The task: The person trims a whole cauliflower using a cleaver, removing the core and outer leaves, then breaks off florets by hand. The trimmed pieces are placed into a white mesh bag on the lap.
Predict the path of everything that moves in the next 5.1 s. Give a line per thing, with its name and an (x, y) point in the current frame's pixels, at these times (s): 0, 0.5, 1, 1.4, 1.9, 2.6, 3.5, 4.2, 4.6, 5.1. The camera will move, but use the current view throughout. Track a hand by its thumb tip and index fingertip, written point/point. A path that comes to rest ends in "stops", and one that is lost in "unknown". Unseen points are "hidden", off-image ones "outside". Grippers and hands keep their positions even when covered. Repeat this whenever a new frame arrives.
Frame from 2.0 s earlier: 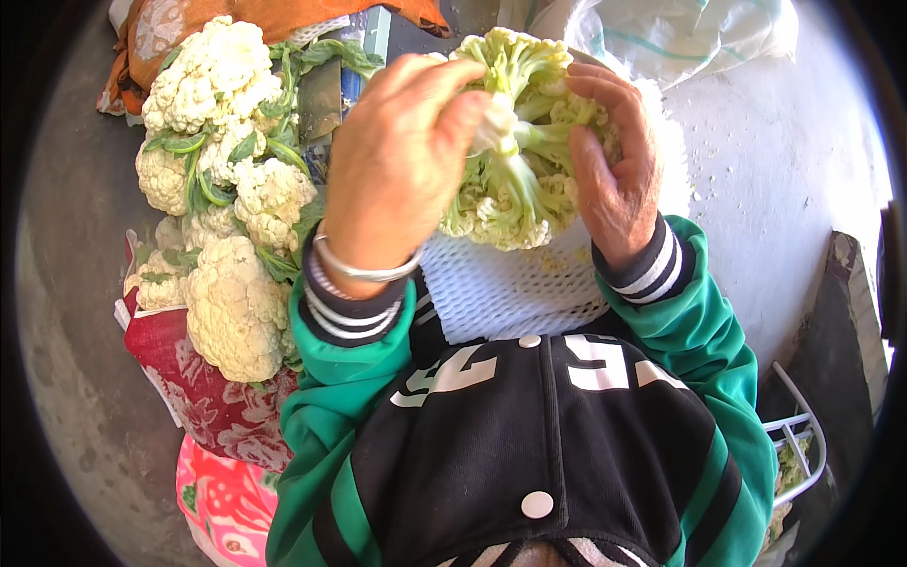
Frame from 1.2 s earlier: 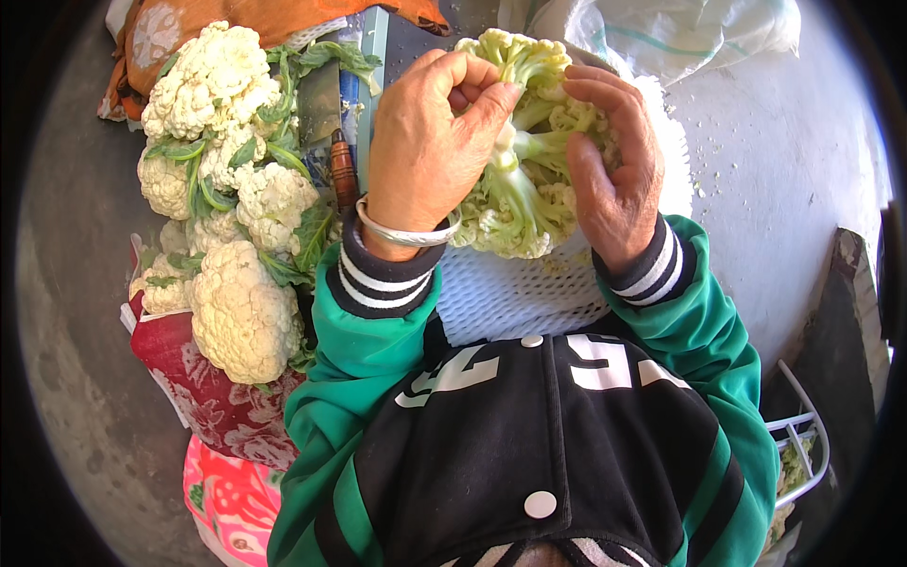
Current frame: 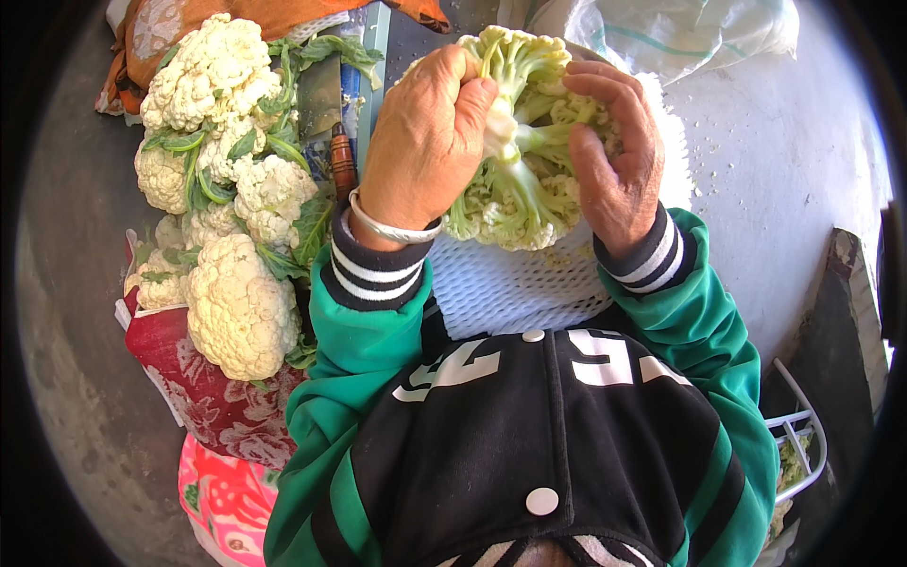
left hand: (493, 78)/(476, 83) (480, 86)/(460, 99) (482, 87)/(482, 86) (468, 90)/(465, 89) (470, 86)/(463, 82) (448, 78)/(447, 70) (366, 189)/(362, 174) (468, 136)/(450, 111) (477, 141)/(445, 97) (509, 104)/(521, 80)
right hand: (584, 135)/(573, 87) (584, 135)/(573, 88) (585, 133)/(572, 89) (588, 131)/(576, 84) (601, 121)/(583, 76) (600, 133)/(578, 86) (608, 131)/(582, 84) (613, 134)/(587, 82) (614, 139)/(597, 79) (610, 138)/(589, 83)

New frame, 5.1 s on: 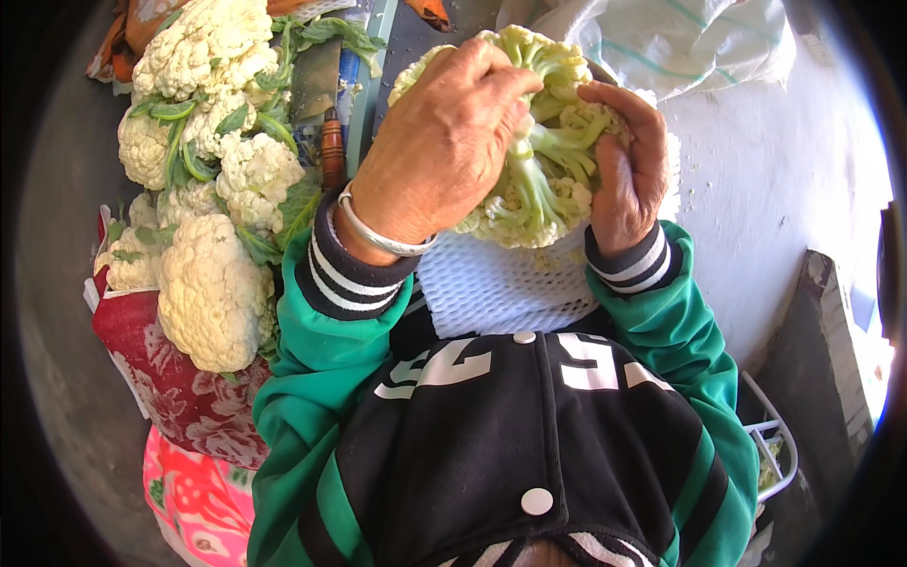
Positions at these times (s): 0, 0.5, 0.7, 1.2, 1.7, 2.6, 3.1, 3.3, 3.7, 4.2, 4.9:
left hand: (523, 102)/(537, 81) (536, 116)/(538, 94) (551, 149)/(561, 119) (557, 131)/(553, 118) (541, 119)/(546, 121) (541, 98)/(535, 94) (540, 100)/(522, 90) (542, 107)/(524, 98) (535, 97)/(526, 95) (541, 103)/(548, 81) (396, 114)/(389, 111)
right hand: (612, 146)/(599, 92) (624, 129)/(610, 79) (618, 130)/(607, 78) (616, 131)/(606, 81) (603, 136)/(601, 86) (605, 139)/(600, 86) (602, 139)/(599, 86) (603, 142)/(599, 89) (601, 147)/(595, 96) (599, 149)/(594, 97) (608, 146)/(602, 91)

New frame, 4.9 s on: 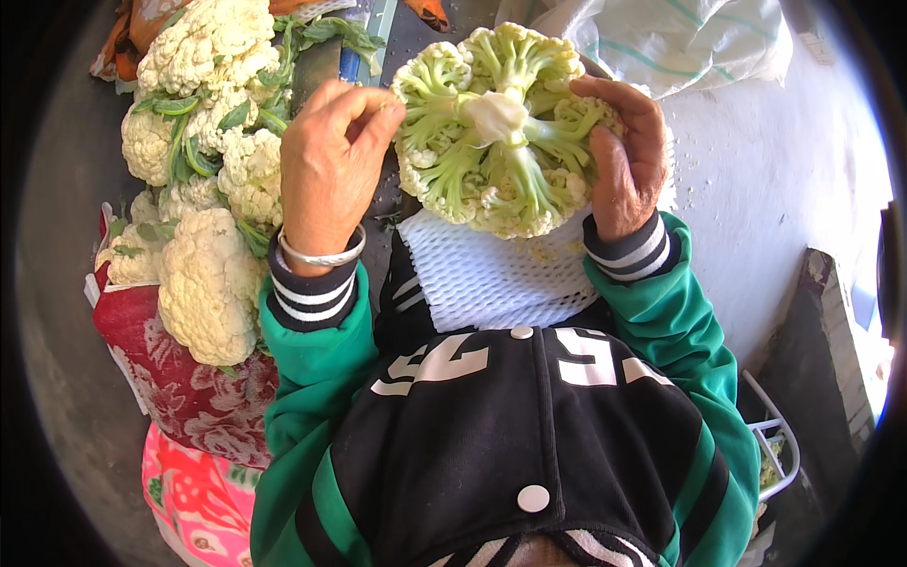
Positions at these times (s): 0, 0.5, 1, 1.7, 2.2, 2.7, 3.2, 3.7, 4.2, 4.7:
left hand: (395, 107)/(388, 105) (364, 153)/(358, 143) (403, 131)/(396, 117) (478, 145)/(467, 125) (479, 144)/(473, 123) (479, 122)/(468, 111) (461, 113)/(443, 115) (356, 162)/(352, 152) (474, 128)/(465, 124) (461, 120)/(449, 127)
right hand: (603, 138)/(596, 84) (610, 135)/(594, 82) (614, 120)/(598, 75) (615, 122)/(597, 80) (615, 118)/(593, 77) (607, 121)/(591, 79) (606, 119)/(592, 81) (613, 119)/(594, 81) (617, 115)/(595, 80) (607, 118)/(592, 79)

